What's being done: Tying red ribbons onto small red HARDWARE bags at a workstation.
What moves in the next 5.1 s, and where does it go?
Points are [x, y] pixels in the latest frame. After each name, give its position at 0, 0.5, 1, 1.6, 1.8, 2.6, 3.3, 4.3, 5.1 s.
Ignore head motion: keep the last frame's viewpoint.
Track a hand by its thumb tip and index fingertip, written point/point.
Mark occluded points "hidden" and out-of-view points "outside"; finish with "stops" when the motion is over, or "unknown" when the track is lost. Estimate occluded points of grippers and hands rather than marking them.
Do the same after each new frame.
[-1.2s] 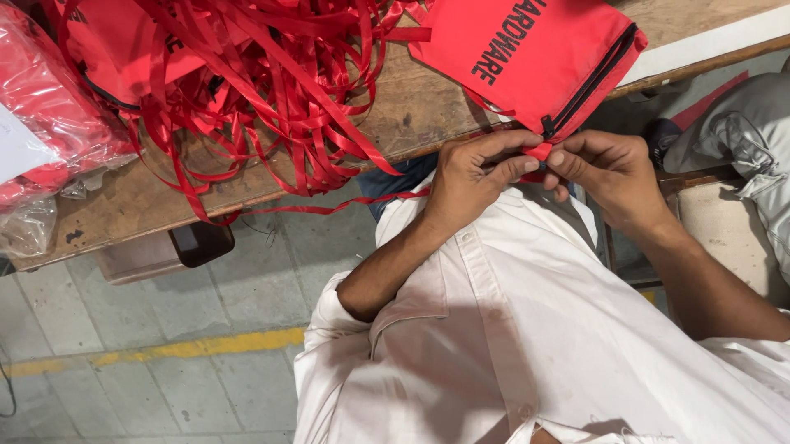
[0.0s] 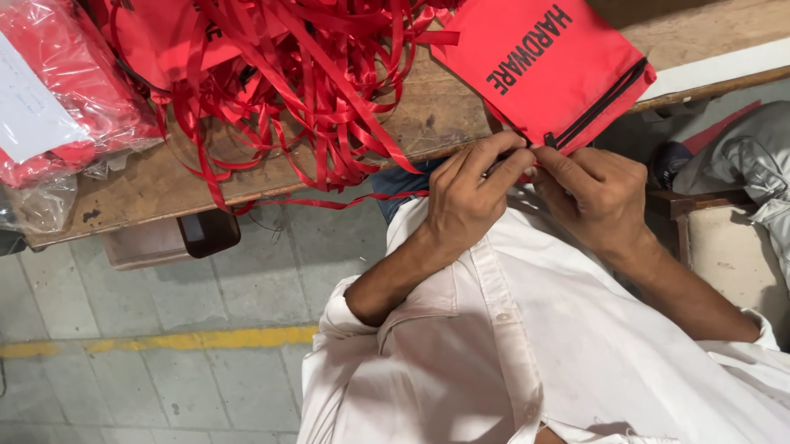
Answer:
red HARDWARE zipper bag: [543, 68] [541, 60] [526, 61] [509, 68] [478, 119] outside [522, 120] [427, 176] [437, 141]
red satin ribbon: [389, 196] [392, 199] [390, 195] [365, 218] [360, 246] [326, 239] [306, 264] [440, 213] [419, 187]
left hand: [511, 159]/[527, 147] [530, 166]/[517, 154] [541, 182]/[534, 152] [523, 197]/[529, 179] [507, 207]/[518, 195] [491, 189]/[472, 164] [425, 189]/[457, 178] [459, 251]/[446, 230] [409, 204]/[416, 191]
right hand: [532, 168]/[539, 149] [531, 165]/[536, 137] [551, 155]/[552, 139] [588, 135]/[597, 136] [624, 141]/[617, 129] [587, 141]/[591, 143] [523, 174]/[549, 166] [466, 231]/[471, 226] [561, 264]/[554, 236]

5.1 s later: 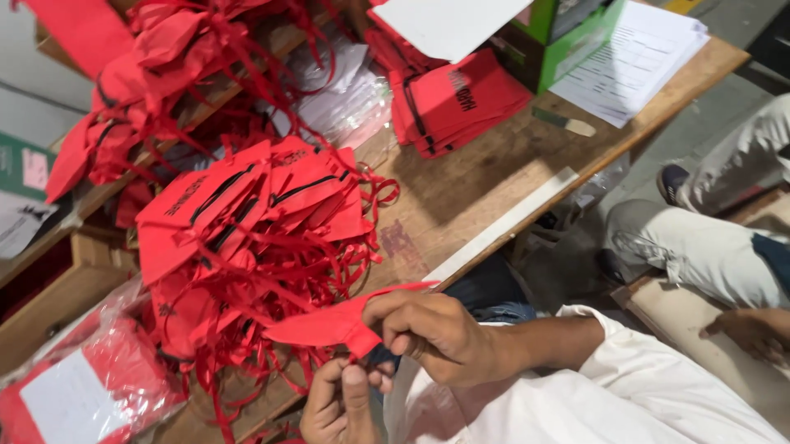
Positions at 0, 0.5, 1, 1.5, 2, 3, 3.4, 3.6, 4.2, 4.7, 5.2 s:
red HARDWARE zipper bag: [339, 321] [368, 318] [335, 299] [444, 283] [357, 334] [347, 299] [347, 291] [364, 284] [368, 288] [358, 285] [313, 305]
red satin ribbon: [358, 361] hidden hidden hidden [285, 418] [304, 419] [304, 401] [394, 324] [332, 401] [315, 397] [277, 404]
left hand: [354, 376]/[358, 366] [309, 383]/[317, 375] [342, 394]/[345, 391] [379, 373]/[363, 359] [377, 346]/[361, 335] [377, 347]/[382, 342] [376, 340]/[377, 332] [392, 335]/[385, 328] [366, 336]/[378, 331] [386, 332]/[378, 322] [354, 340]/[341, 331]
right hand: [393, 344]/[396, 336] [391, 371]/[380, 361] [374, 379]/[359, 374] [378, 362]/[372, 349] [376, 333]/[372, 330] [381, 332]/[363, 308] [389, 323]/[377, 309] [405, 317]/[398, 304] [414, 324]/[403, 308] [394, 332]/[381, 317] [360, 326]/[351, 321]

